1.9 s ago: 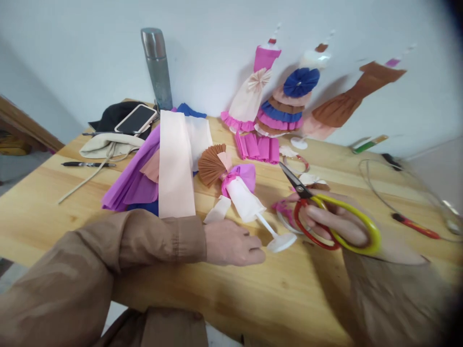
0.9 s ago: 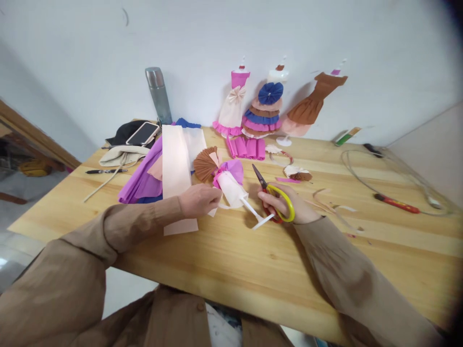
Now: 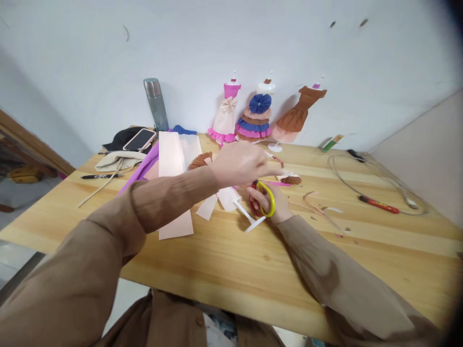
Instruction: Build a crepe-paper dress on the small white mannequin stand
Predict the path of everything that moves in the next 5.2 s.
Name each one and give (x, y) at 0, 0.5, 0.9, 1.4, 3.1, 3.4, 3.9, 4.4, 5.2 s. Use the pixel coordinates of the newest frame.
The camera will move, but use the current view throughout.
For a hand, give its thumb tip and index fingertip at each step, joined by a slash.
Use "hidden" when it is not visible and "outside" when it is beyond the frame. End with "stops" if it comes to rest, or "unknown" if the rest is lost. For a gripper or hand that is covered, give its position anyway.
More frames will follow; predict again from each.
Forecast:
scissors with red and yellow handles: (263, 196) (254, 193) (244, 205) (245, 192) (242, 211) stops
white mannequin stand with purple dress and brown fan: (229, 195) (229, 195) (224, 191) (230, 168) (247, 152) (243, 155) (239, 154) (233, 152) (239, 146)
left hand: (275, 166)/(251, 174) (258, 134)/(243, 160) (204, 167)/(199, 195) (223, 204)/(224, 213) (234, 212)/(222, 214) (233, 213)/(220, 215) (231, 211)/(223, 215) (230, 204)/(221, 210) (234, 204)/(231, 209)
right hand: (244, 187)/(247, 188) (240, 190)/(244, 192) (232, 218)/(240, 208) (227, 198)/(238, 195) (253, 174)/(234, 181) (243, 180)/(238, 183) (234, 190)/(228, 188) (225, 197)/(225, 195) (226, 193)/(224, 198)

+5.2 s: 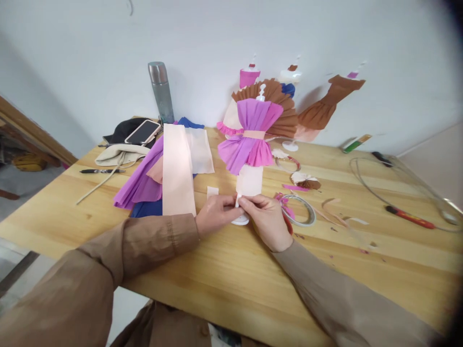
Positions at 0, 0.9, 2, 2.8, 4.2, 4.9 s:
white mannequin stand with purple dress and brown fan: (253, 144) (259, 144) (255, 144) (265, 148) (257, 153) (257, 154)
left hand: (247, 211)/(243, 216) (246, 212)/(233, 220) (244, 210)/(236, 219) (239, 190)/(236, 171) (240, 190)/(231, 184) (236, 195)/(234, 192)
right hand: (238, 198)/(235, 202) (251, 195)/(250, 208) (245, 200)/(242, 206) (236, 194)/(236, 201) unknown

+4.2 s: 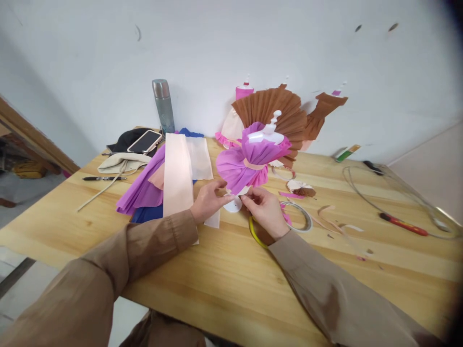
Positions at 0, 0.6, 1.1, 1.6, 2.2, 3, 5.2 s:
white mannequin stand with purple dress and brown fan: (253, 162) (253, 163) (237, 156) (243, 161) stops
left hand: (238, 197)/(229, 191) (234, 202)/(232, 199) (238, 207)/(232, 212) (229, 214)/(221, 217) (226, 140)/(229, 146) (234, 149)/(229, 160) unknown

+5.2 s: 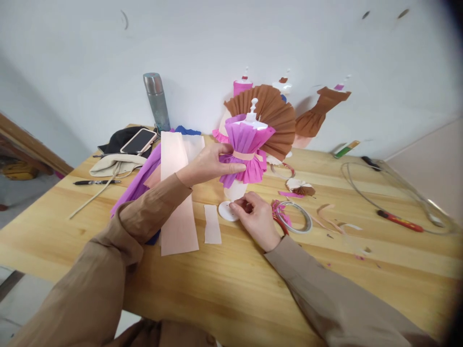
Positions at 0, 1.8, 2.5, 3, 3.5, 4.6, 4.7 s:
white mannequin stand with purple dress and brown fan: (245, 159) (247, 160) (253, 163) (263, 165) (256, 159) (264, 150) (265, 150)
right hand: (230, 203)/(236, 206) (237, 204)/(233, 205) (229, 199)/(229, 192) (228, 203)/(228, 201) (233, 199)/(232, 199) (240, 193)/(239, 193) (240, 193)/(239, 192)

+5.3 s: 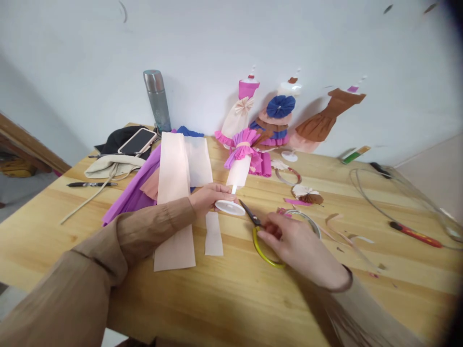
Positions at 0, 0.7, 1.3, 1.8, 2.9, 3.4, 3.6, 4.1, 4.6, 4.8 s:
scissors with red and yellow handles: (263, 233) (263, 233) (263, 233) (263, 233) (262, 243) (263, 243) (274, 245) (313, 253) (316, 257) (322, 257)
white mannequin stand with purple dress and brown fan: (242, 157) (256, 159) (254, 161) (257, 165) (249, 186) (248, 172) (246, 168) (246, 170) (281, 191) (289, 185)
left hand: (243, 197)/(234, 206) (255, 215)/(243, 222) (255, 216)/(238, 220) (258, 223)/(242, 227) (232, 225)/(224, 232) (241, 233)/(226, 235) (237, 226)/(222, 228) (241, 229)/(228, 232) (265, 257)/(259, 253) (268, 251)/(263, 243)
right hand: (259, 228)/(263, 232) (250, 201)/(253, 212) (250, 203)/(250, 214) (246, 205)/(244, 210) (265, 233)/(260, 219) (271, 234)/(264, 217) (271, 244)/(269, 217) (318, 224)/(286, 227) (330, 217)/(277, 224) (335, 221)/(277, 212)

